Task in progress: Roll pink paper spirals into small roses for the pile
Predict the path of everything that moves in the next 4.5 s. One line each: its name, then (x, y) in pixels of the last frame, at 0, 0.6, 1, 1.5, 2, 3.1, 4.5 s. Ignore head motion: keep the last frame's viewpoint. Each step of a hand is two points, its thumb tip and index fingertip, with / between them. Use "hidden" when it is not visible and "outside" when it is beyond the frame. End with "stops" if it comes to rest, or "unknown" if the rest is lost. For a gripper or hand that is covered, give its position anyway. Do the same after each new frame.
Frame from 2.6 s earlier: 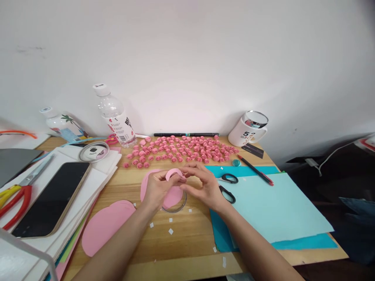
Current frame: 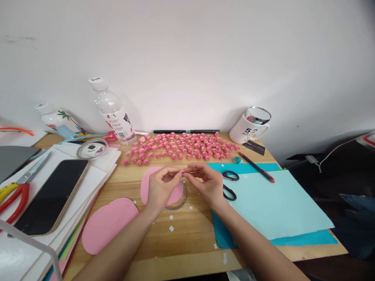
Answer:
right hand: (186, 175)/(189, 168) (187, 174)/(191, 163) (187, 173)/(190, 162) (186, 174)/(185, 174) (187, 172)/(185, 169) (183, 178)/(183, 171) (187, 175)/(183, 176)

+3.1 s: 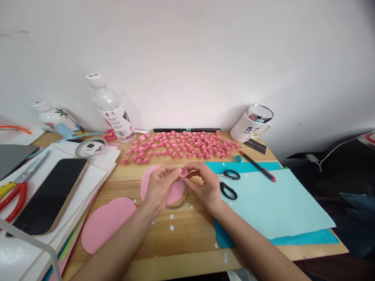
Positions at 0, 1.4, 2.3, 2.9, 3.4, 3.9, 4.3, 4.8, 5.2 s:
left hand: (182, 170)/(182, 170) (182, 169)/(182, 167) (183, 169)/(182, 166) (187, 173)/(188, 170) (187, 175)/(189, 171) (184, 173)/(187, 170) stops

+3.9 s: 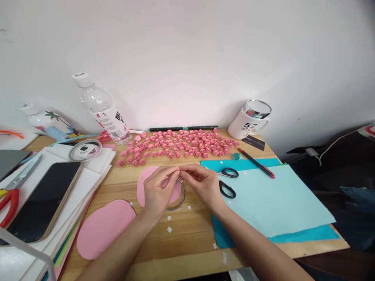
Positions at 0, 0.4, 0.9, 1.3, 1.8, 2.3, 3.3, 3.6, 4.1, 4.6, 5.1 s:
pink paper spiral rose: (179, 170) (179, 170) (180, 171) (180, 171) (180, 171) (181, 173) (179, 173) (178, 173) (177, 173) (178, 175) (170, 164)
left hand: (179, 174)/(182, 170) (179, 173)/(182, 171) (179, 174)/(180, 168) (178, 174)/(181, 171) (179, 173)/(181, 170) (181, 175)/(183, 171) (179, 176)/(180, 170) (180, 175)/(180, 173) (179, 176)/(177, 172) (178, 177)/(183, 172) (171, 169)/(173, 161)
right hand: (182, 173)/(180, 169) (182, 172)/(182, 171) (181, 172)/(182, 174) (181, 173)/(182, 174) (182, 173)/(182, 173) (182, 174)/(181, 174) (181, 176)/(181, 176) (181, 177)/(181, 179) (180, 178)/(180, 179) (182, 178)/(181, 178) (181, 176)/(178, 174)

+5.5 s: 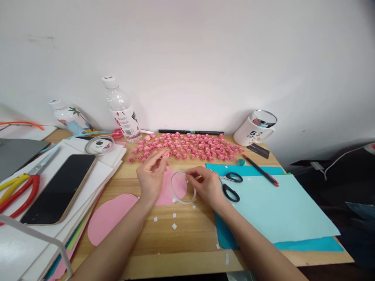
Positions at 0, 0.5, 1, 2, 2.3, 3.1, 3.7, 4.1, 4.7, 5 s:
pink paper spiral rose: (166, 155) (163, 150) (170, 156) (169, 155) (180, 160) (164, 155) (160, 154) (159, 154) (154, 151) (157, 154)
thin white tape roll: (183, 187) (190, 185) (188, 186) (178, 176) (182, 177) (175, 177) (173, 174) (173, 173) (170, 171) (172, 174)
black-handled scissors: (228, 183) (228, 183) (228, 183) (228, 183) (228, 183) (228, 183) (227, 181) (233, 187) (200, 200) (193, 193)
left hand: (167, 156)/(167, 148) (165, 153)/(163, 147) (173, 158)/(173, 151) (172, 157)/(171, 152) (182, 164)/(181, 158) (164, 159)/(163, 151) (161, 155)/(158, 148) (161, 155)/(158, 148) (156, 155)/(152, 146) (158, 155)/(154, 147)
right hand: (190, 176)/(186, 176) (196, 172)/(192, 172) (189, 199)/(190, 200) (192, 176)/(191, 171) (191, 175)/(190, 167) (220, 164)/(219, 154) (237, 186)/(229, 173) (231, 191)/(224, 172) (189, 210)/(191, 184) (184, 199)/(186, 183)

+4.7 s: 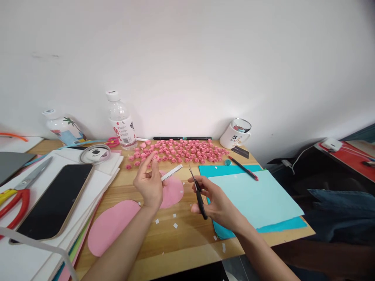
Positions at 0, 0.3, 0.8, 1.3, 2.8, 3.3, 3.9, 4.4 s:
pink paper spiral rose: (155, 156) (157, 158) (159, 158) (163, 159) (182, 169) stops
thin white tape roll: (171, 173) (172, 176) (173, 176) (174, 176) (177, 186) stops
black-handled scissors: (199, 195) (192, 190) (194, 189) (226, 180) (220, 183) stops
left hand: (157, 159)/(152, 152) (159, 160)/(154, 153) (160, 160)/(155, 153) (164, 164)/(164, 156) (183, 170)/(182, 165) (183, 171)/(183, 166) stops
right hand: (190, 205)/(190, 183) (184, 197)/(185, 183) (185, 193)/(187, 190) (223, 182)/(219, 171) (200, 167)/(201, 172) (187, 169)/(188, 175) (188, 173)/(189, 177) (187, 170)/(190, 171)

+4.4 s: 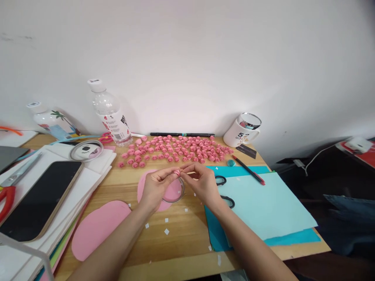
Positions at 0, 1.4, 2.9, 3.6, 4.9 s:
right hand: (180, 173)/(184, 174) (181, 172)/(184, 174) (179, 176)/(178, 180) (180, 174)/(178, 180) (183, 173)/(184, 172)

